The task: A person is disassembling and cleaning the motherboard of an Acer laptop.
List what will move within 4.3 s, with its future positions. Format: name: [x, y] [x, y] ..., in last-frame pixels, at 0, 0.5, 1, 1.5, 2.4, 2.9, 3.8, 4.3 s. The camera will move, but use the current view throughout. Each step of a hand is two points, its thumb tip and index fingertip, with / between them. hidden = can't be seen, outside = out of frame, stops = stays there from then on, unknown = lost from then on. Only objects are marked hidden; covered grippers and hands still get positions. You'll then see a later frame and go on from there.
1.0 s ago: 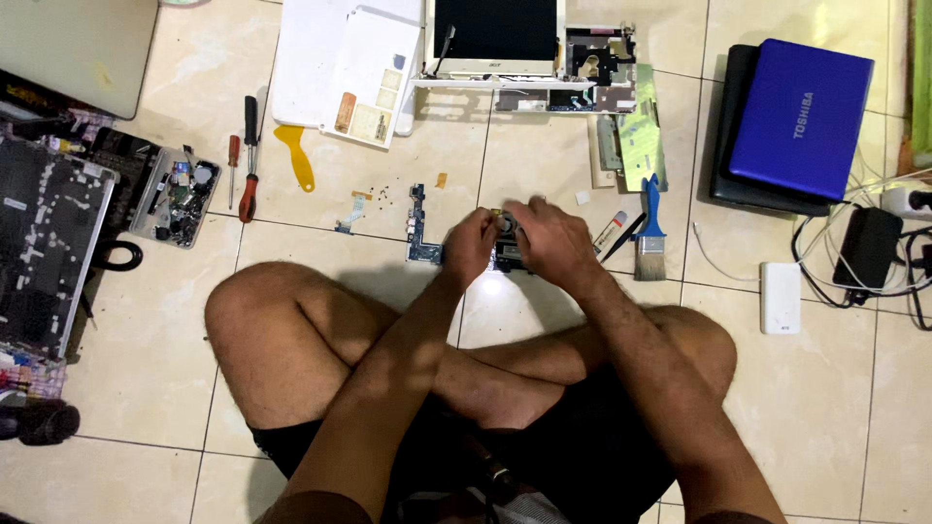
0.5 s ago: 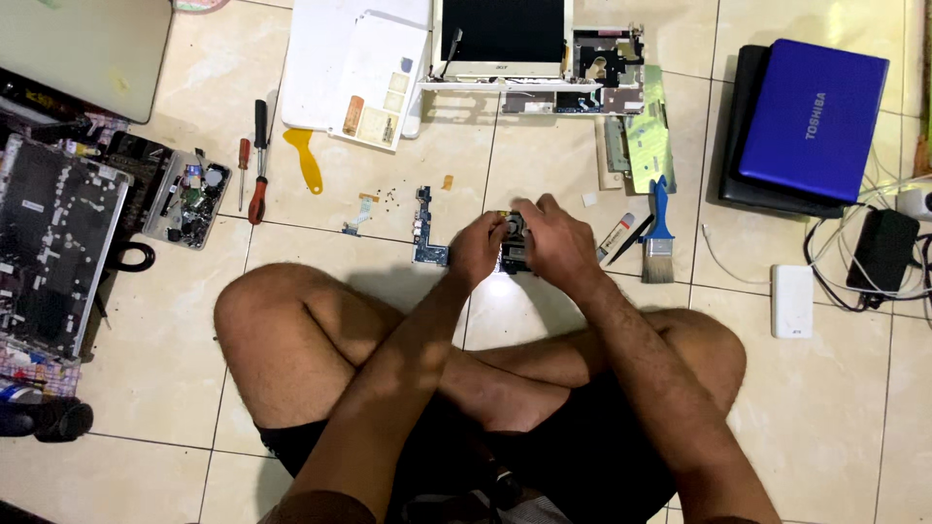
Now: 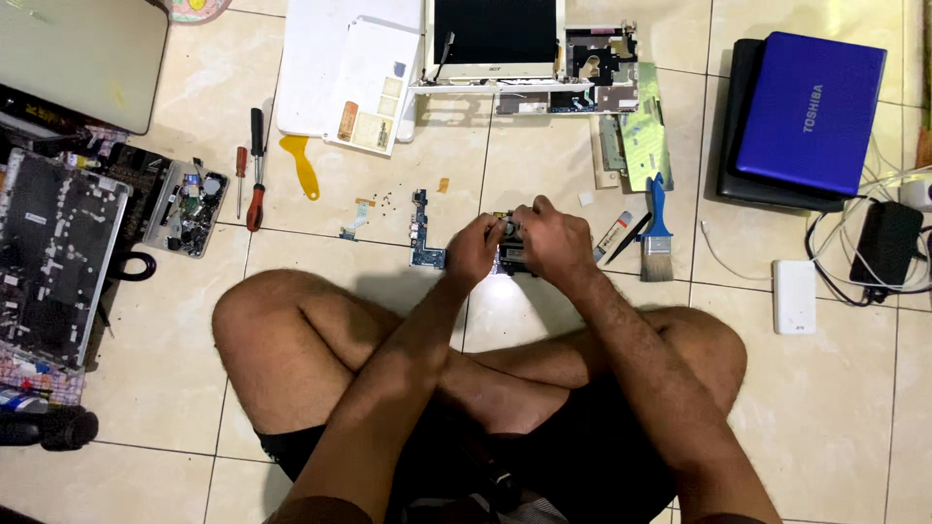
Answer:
small laptop cooling fan: [508, 229] [531, 223] stops
left hand: [504, 224]/[500, 233] [518, 217]/[518, 219] [518, 221]/[520, 226] stops
right hand: [522, 231]/[520, 221] [568, 222]/[574, 217] [572, 226]/[576, 219] [570, 224]/[590, 195] [580, 216]/[598, 201] stops

